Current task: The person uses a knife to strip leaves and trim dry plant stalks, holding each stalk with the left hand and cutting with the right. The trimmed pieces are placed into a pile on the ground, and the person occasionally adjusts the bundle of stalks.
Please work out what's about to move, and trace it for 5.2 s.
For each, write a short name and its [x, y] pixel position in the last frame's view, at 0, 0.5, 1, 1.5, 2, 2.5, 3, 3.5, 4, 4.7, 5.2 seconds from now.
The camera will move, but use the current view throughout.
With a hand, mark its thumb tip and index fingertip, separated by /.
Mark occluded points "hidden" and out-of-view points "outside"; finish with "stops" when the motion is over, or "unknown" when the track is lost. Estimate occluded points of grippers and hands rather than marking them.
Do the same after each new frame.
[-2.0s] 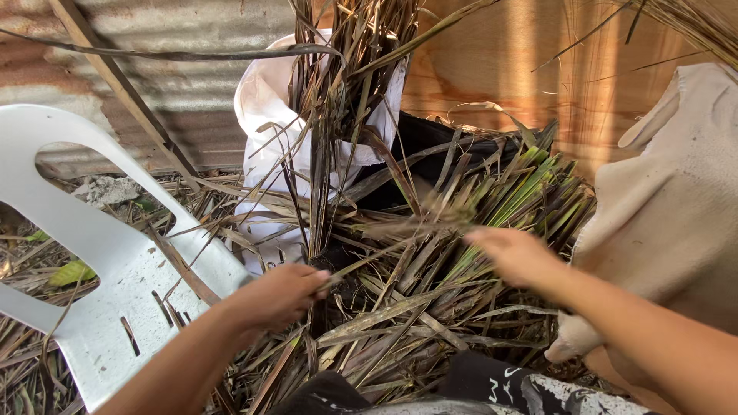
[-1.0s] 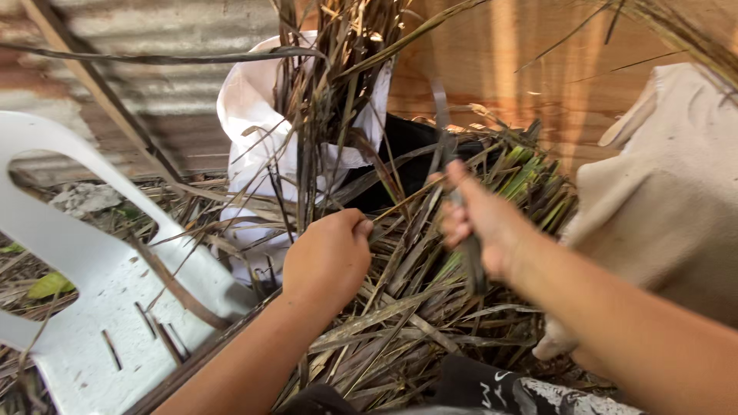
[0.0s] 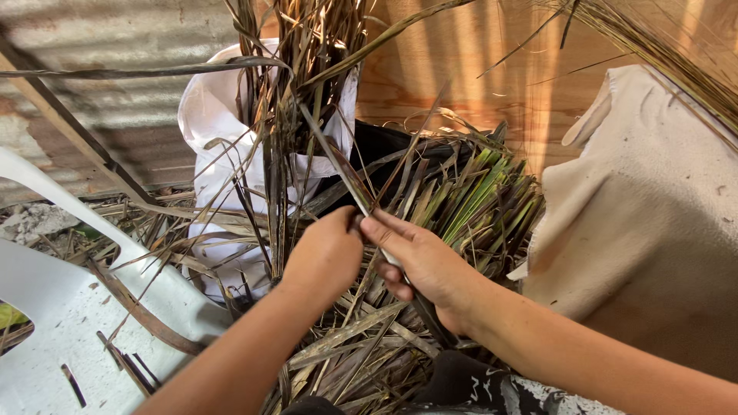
knife with dark handle: [375, 221] [431, 228] [541, 192] [363, 232] [396, 242] [420, 229] [385, 247] [394, 232] [374, 206] [445, 194] [458, 231]
dry brown palm leaf stalk: [360, 217] [377, 228] [331, 244] [255, 307] [243, 306] [209, 333] [207, 326] [197, 320] [189, 190] [386, 148] [425, 127]
left hand: [357, 218]/[362, 214] [372, 234]/[369, 253] [329, 255]/[318, 280] [328, 246]/[328, 237] [332, 244]/[338, 236] [310, 272]/[316, 265] [299, 254]/[305, 245] [302, 255]/[313, 251] [322, 235]/[344, 223] [336, 222]/[331, 218] [313, 231]/[307, 238]
right hand: [377, 221]/[363, 228] [422, 193]/[414, 214] [528, 156]/[524, 168] [350, 218]/[342, 231] [387, 211]/[386, 231] [426, 217]/[425, 231] [389, 237]/[395, 250] [406, 214]/[397, 230] [364, 254]/[375, 198] [417, 196]/[418, 180] [444, 207]/[439, 224]

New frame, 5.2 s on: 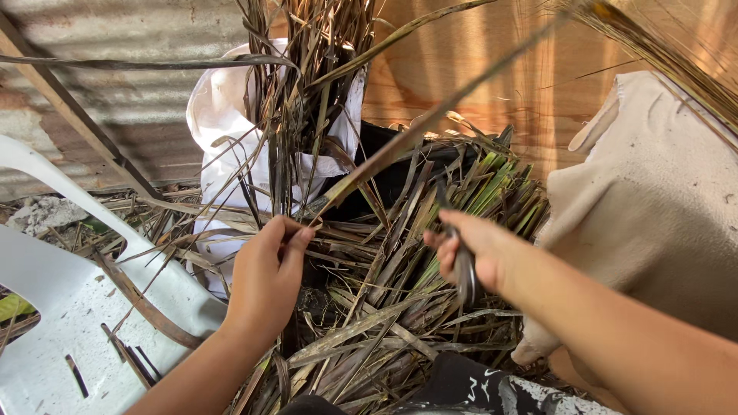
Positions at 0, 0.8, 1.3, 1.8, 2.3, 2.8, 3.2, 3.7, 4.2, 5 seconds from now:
knife with dark handle: [454, 234] [384, 244] [378, 255] [389, 240] [402, 255] [400, 251] [403, 246] [408, 234] [410, 254] [471, 224]
dry brown palm leaf stalk: [421, 129] [413, 192] [393, 208] [400, 219] [397, 211] [387, 211] [371, 231] [381, 238] [373, 224] [396, 236]
left hand: [307, 233]/[301, 241] [343, 245]/[340, 262] [339, 256]/[347, 272] [366, 251]/[366, 276] [351, 266]/[352, 288] [337, 252]/[333, 265] [335, 259]/[328, 270] [335, 270]/[342, 288] [340, 261]/[341, 269] [338, 276]/[335, 282]
right hand: [441, 209]/[435, 227] [392, 222]/[396, 249] [381, 241]/[373, 259] [390, 229]/[376, 247] [407, 233]/[391, 241] [414, 236]/[402, 257] [404, 217]/[389, 239] [408, 217]/[393, 229] [412, 227]/[394, 245] [462, 197]/[454, 204]

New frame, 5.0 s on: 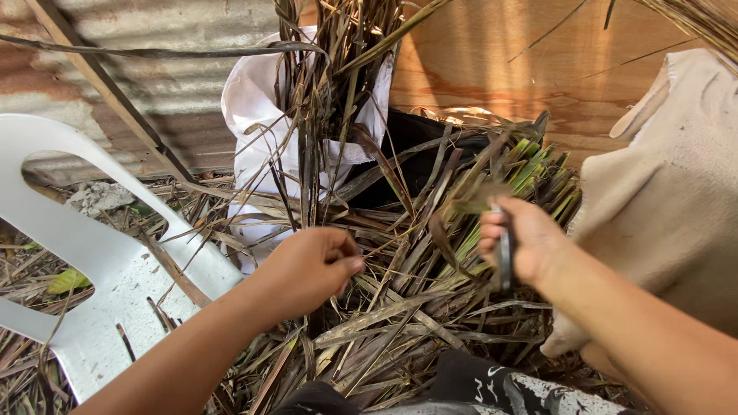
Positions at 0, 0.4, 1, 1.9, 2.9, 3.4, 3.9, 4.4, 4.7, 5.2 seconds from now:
knife with dark handle: [502, 221] [416, 244] [482, 215] [465, 201] [518, 193] [552, 202] [475, 209] [573, 191] [436, 243] [525, 184]
dry brown palm leaf stalk: [421, 228] [396, 231] [405, 230] [407, 231] [413, 234] [394, 234] [376, 226] [347, 230] [339, 223] [349, 222]
left hand: [360, 264]/[357, 270] [376, 242]/[379, 264] [347, 253]/[348, 279] [355, 269]/[363, 287] [346, 271]/[347, 294] [329, 263]/[333, 275] [335, 240]/[343, 236] [259, 272]/[261, 274] [307, 248]/[309, 245] [270, 259]/[281, 244]
right hand: [494, 192]/[484, 199] [426, 225]/[398, 232] [473, 191]/[452, 202] [451, 185]/[451, 195] [520, 170]/[512, 184] [549, 172]/[532, 191] [467, 178]/[447, 194] [565, 161]/[565, 177] [438, 229]/[423, 233] [517, 153]/[509, 167]

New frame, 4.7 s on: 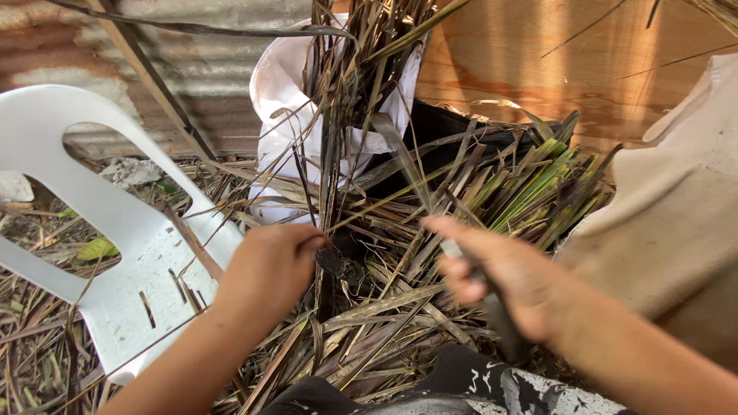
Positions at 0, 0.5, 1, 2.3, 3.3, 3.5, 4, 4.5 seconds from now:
knife with dark handle: [450, 244] [548, 189] [609, 235] [522, 192] [634, 230] outside outside [579, 150]
dry brown palm leaf stalk: [352, 218] [362, 217] [207, 222] [353, 200] [448, 22] hidden hidden hidden
left hand: [319, 241]/[321, 238] [282, 249]/[293, 235] [136, 272]/[146, 264] [321, 216]/[332, 213] [484, 53]/[508, 52] [653, 78]/[669, 94] [575, 168]/[586, 174] [420, 158]/[424, 160]
right hand: [453, 230]/[437, 233] [541, 156]/[532, 170] [593, 207]/[594, 229] [513, 144]/[507, 154] [584, 236]/[610, 207] outside outside [609, 199]/[613, 151]

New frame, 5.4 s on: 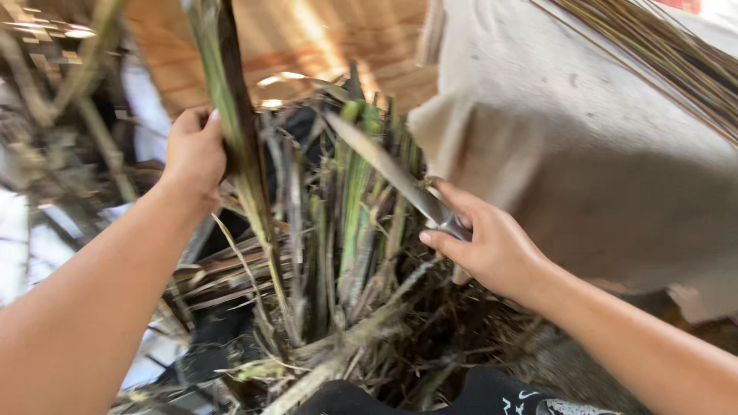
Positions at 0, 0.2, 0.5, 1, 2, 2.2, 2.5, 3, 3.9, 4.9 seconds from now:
knife with dark handle: [421, 198] [369, 191] [380, 154] [413, 65] [228, 181] [247, 191] [256, 199] [269, 207] [315, 271] [361, 97]
green-brown palm leaf stalks: [236, 133] [278, 151] [320, 139] [223, 163] [148, 261] [153, 249] [172, 241] [189, 256] [159, 226] [277, 194]
left hand: [221, 109]/[232, 114] [231, 119]/[242, 124] [290, 185]/[286, 173] [211, 149]/[216, 156] [112, 308]/[127, 299] [111, 305]/[143, 303] [139, 282]/[170, 276] [68, 316]/[96, 309] [168, 267]/[144, 262] outside
right hand: [418, 239]/[431, 182] [330, 225]/[369, 146] [335, 172]/[355, 136] [358, 37]/[363, 55] [172, 207]/[211, 189] [189, 199]/[213, 194] [206, 211]/[223, 206] [222, 237]/[245, 221] [291, 277]/[304, 284] [321, 64]/[328, 69]

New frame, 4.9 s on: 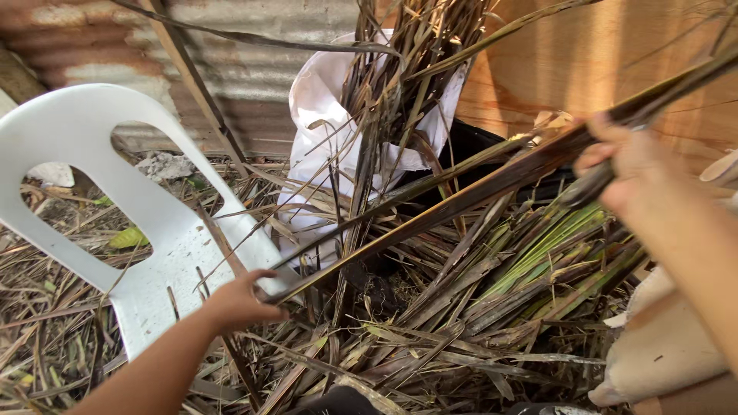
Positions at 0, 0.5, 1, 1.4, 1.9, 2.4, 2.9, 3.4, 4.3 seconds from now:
knife with dark handle: [617, 156] [554, 189] [553, 220] [525, 212] [484, 216] [587, 243] [446, 234] [459, 243] [618, 249]
green-brown palm leaf stalks: [496, 184] [473, 212] [435, 156] [500, 179] [480, 206] [376, 258] [436, 228] [430, 216] [423, 284]
left hand: [274, 323]/[268, 281] [352, 241]/[346, 240] [422, 162]/[414, 170] [485, 185]/[483, 196] [464, 201]/[479, 227] [361, 255]/[355, 277] [431, 231]/[432, 246] [443, 216]/[440, 240] [422, 286]/[406, 306]
right hand: [602, 113]/[603, 120] [529, 167]/[521, 175] [581, 189]/[505, 194] [547, 188]/[502, 220] [505, 236]/[478, 241] [573, 219]/[563, 218] [452, 211]/[417, 220] [472, 203]/[444, 205] [610, 207]/[597, 229]

